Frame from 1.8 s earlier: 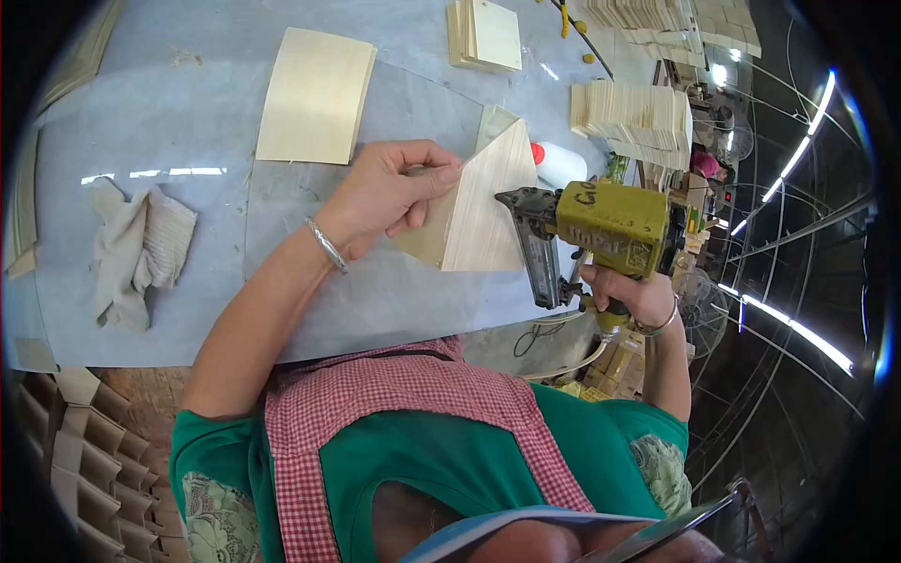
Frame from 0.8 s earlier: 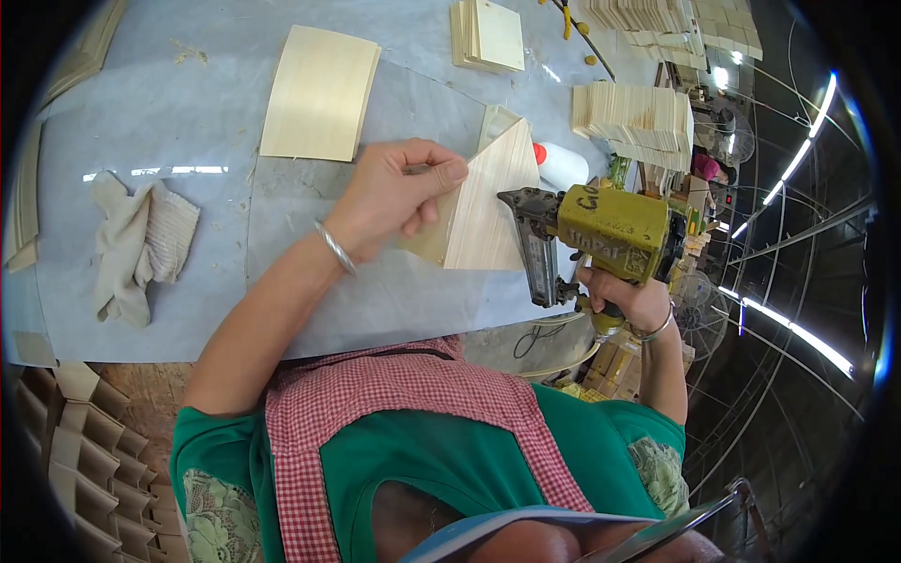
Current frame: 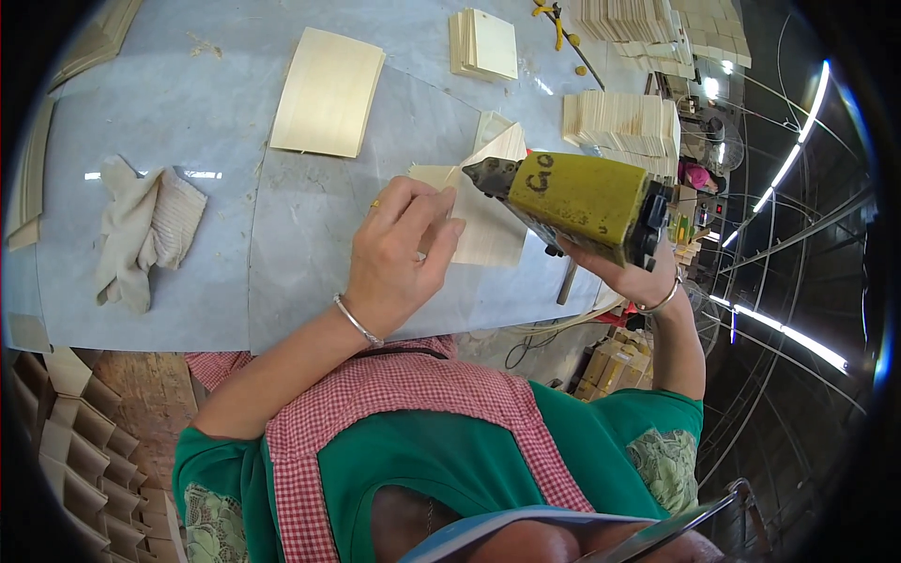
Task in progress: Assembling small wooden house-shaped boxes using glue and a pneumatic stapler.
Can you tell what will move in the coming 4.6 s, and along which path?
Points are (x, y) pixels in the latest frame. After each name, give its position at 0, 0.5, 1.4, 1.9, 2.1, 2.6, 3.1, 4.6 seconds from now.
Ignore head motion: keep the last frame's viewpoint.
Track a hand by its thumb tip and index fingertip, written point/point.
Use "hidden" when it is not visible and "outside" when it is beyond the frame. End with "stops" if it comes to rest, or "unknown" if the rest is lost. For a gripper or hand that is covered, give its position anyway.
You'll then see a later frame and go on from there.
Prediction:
yellow pneumatic stapler: (577, 208) (575, 209) (565, 260) (591, 260) (587, 262) (545, 241) (546, 260) (546, 260)
house-shaped wooden box: (476, 204) (474, 204) (469, 192) (473, 201) (477, 197) (437, 180) (429, 180) (462, 216)
left hand: (451, 228)/(449, 201) (450, 224)/(444, 203) (449, 247)/(419, 199) (441, 241)/(440, 223) (436, 241)/(416, 246) (397, 206)/(371, 160) (386, 189)/(381, 131) (440, 255)/(476, 219)
right hand: (569, 250)/(563, 218) (566, 253)/(569, 214) (575, 317)/(579, 269) (567, 301)/(573, 270) (571, 282)/(580, 263) (517, 241)/(548, 229) (476, 174)/(465, 158) (469, 221)/(451, 210)

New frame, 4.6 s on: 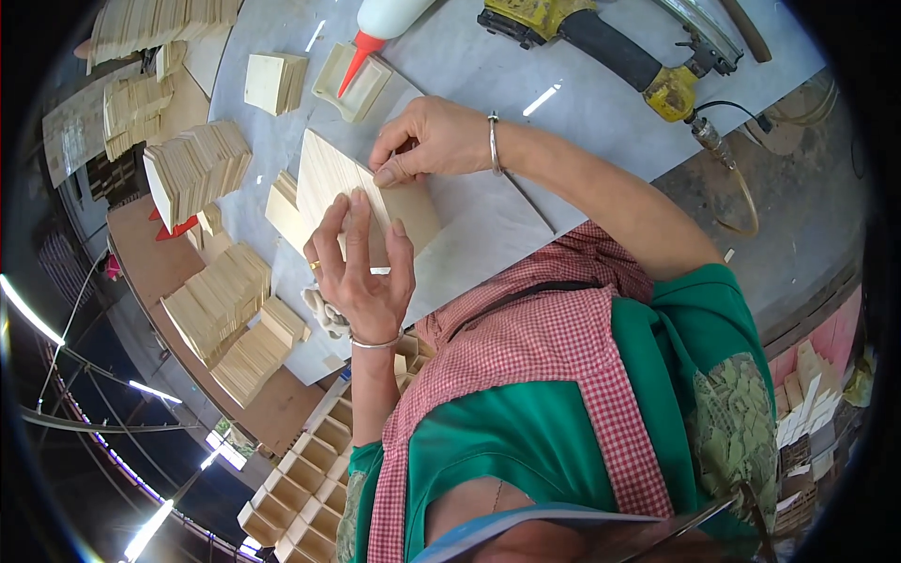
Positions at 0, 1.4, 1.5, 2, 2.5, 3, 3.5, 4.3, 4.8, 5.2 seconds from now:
yellow pneumatic stapler: (612, 35) (612, 35) (612, 35) (612, 35) (612, 35) (612, 35) (612, 35) (612, 35) (612, 35) (590, 5)
left hand: (393, 228)/(361, 193) (388, 225)/(362, 193) (388, 228)/(360, 193) (392, 227)/(362, 193) (394, 226)/(363, 194) (391, 225)/(360, 194) (395, 244)/(376, 209) (395, 223)/(376, 201) (405, 204)/(382, 190) (407, 205)/(382, 192)
right hand: (376, 186)/(381, 179) (382, 180)/(380, 181) (382, 180)/(381, 180) (390, 177)/(359, 164) (390, 175)/(364, 176) (390, 178)/(356, 165) (411, 200)/(381, 199) (461, 129)/(431, 108) (605, 52)/outside (600, 41)/outside

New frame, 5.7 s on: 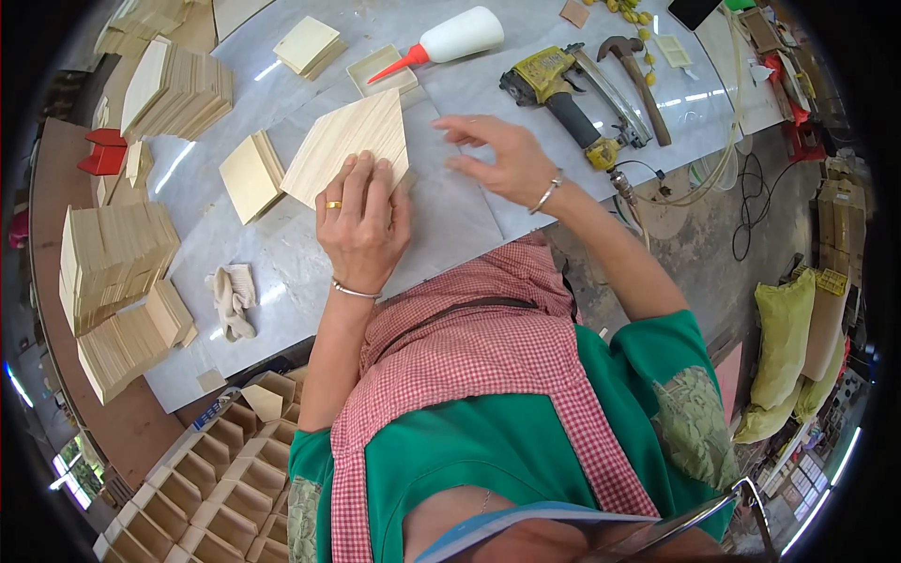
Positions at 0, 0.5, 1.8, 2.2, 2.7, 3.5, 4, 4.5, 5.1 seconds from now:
yellow pneumatic stapler: (572, 101) (572, 101) (555, 133) (461, 170) (452, 174) (402, 215) (501, 153) (563, 107) (565, 102)
house-shaped wooden box: (352, 148) (352, 150) (350, 152) (352, 152) (344, 160) (346, 163) (351, 166) (387, 166) (381, 171)
left hand: (391, 185)/(385, 161) (387, 189)/(382, 163) (397, 191)/(384, 161) (405, 189)/(393, 158) (371, 198)/(369, 152) (349, 193)/(345, 144) (377, 189)/(343, 135) (312, 187)/(342, 163) (377, 243)/(318, 177)
right hand: (456, 159)/(444, 121) (399, 179)/(398, 170) (556, 162)/(559, 138) (478, 222)/(501, 203) (483, 219)/(507, 204) (458, 261)/(490, 245) (528, 193)/(552, 170) (555, 131)/(582, 88) (500, 22)/outside

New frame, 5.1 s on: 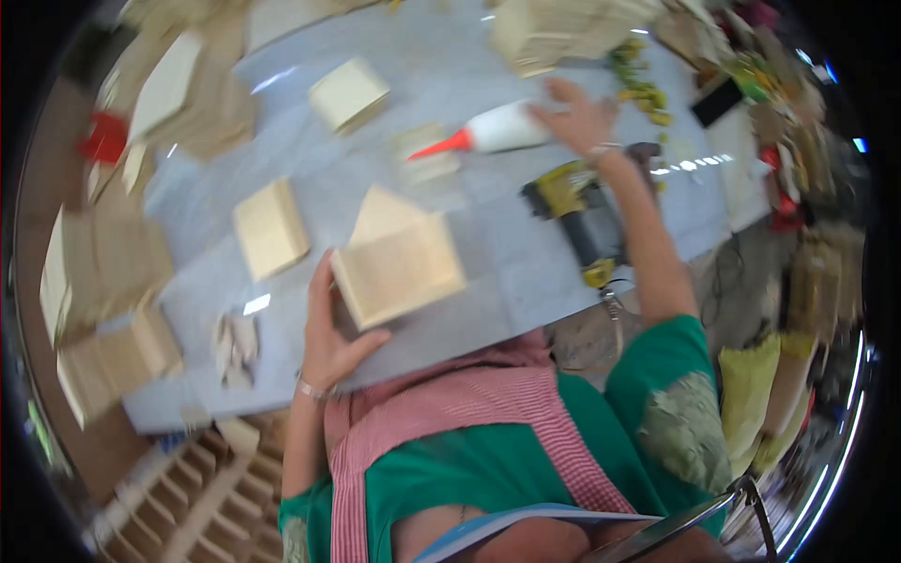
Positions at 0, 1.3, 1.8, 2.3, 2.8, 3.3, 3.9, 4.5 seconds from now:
house-shaped wooden box: (396, 260) (371, 267) (390, 266) stops
white glue bottle with red nozzle: (500, 129) (466, 210) (428, 235) (438, 223) (454, 229) (427, 248) (420, 235) (414, 184)
left hand: (387, 332)/(331, 256) (371, 312)/(324, 244) (379, 321)/(325, 242) stops
right hand: (525, 109)/(544, 82) (479, 182)/(482, 156) (455, 202)/(454, 160) (494, 205)/(464, 152) (494, 183)/(481, 165) (456, 201)/(461, 176) (447, 191)/(458, 155) (442, 136)/(457, 111)

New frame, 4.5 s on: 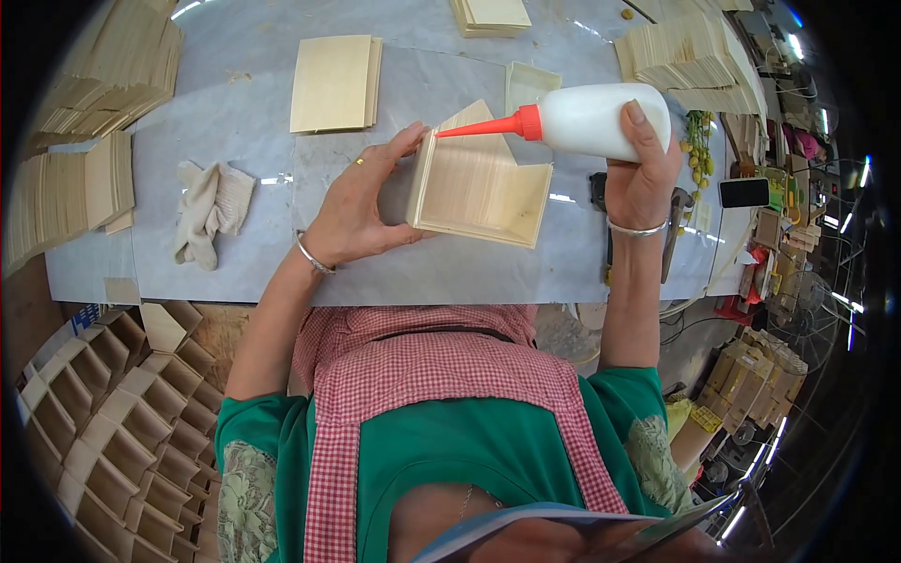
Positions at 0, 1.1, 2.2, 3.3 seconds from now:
white glue bottle with red nozzle: (591, 121) (597, 197) (652, 235) (656, 192)
right hand: (630, 103)/(629, 91) (637, 186)/(635, 151) (684, 230)/(684, 202) (691, 189)/(687, 170)

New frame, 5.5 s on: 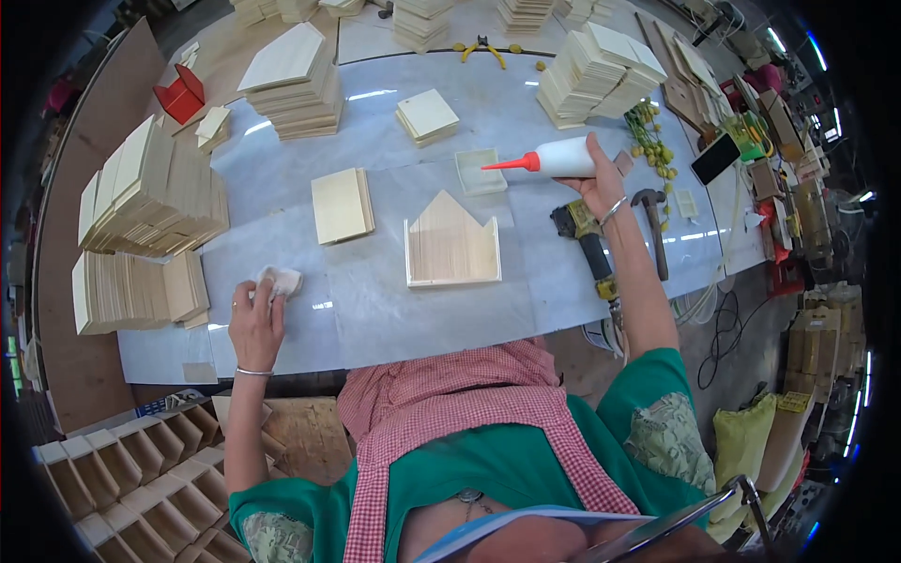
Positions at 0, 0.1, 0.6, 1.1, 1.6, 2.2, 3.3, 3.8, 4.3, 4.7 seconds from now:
white glue bottle with red nozzle: (562, 159) (547, 160) (539, 156) stops
house-shaped wooden panel: (284, 59) (284, 59) (284, 59) (291, 52) (329, 101) (442, 206) (449, 234) (446, 224) stops
left hand: (280, 303)/(272, 288) (280, 304)/(269, 282) (276, 210)/(256, 183) (314, 72)/(269, 65) (262, 121)/(345, 91) (397, 252)/(382, 224) (406, 282)/(397, 261) (404, 268)/(398, 254) (395, 271)/(397, 255) (395, 276)/(397, 251)
right hand: (591, 133)/(569, 142) (573, 131)/(559, 144) (523, 125)/(530, 116) (537, 176)/(541, 166) (487, 177)/(486, 162) (486, 205)/(485, 196) (499, 285)/(503, 272) (500, 262)/(503, 255) stops

